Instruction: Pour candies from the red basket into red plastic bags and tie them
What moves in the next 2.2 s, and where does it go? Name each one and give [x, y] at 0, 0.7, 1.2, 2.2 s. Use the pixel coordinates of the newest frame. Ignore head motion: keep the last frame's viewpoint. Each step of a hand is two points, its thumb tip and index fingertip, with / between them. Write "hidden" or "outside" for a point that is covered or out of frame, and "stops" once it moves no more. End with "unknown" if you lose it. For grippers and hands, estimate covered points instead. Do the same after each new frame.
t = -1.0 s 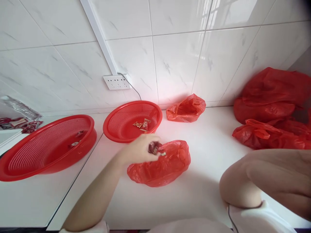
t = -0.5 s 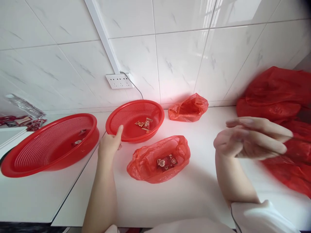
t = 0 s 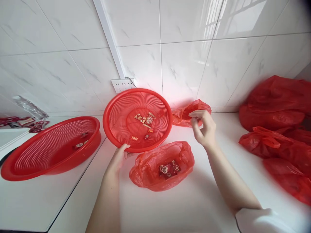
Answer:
round red plastic basket: [138, 120] [163, 105] [159, 113] [158, 114]
bunch of small red and gold candies: [145, 120] [159, 141] [162, 139] [165, 146]
left hand: [131, 144]/[133, 141] [149, 145]/[148, 141] [148, 147]/[147, 144] [148, 147]/[149, 143]
right hand: [194, 120]/[190, 118] [161, 151]/[158, 138] [164, 136]/[162, 136] [168, 145]/[162, 144]

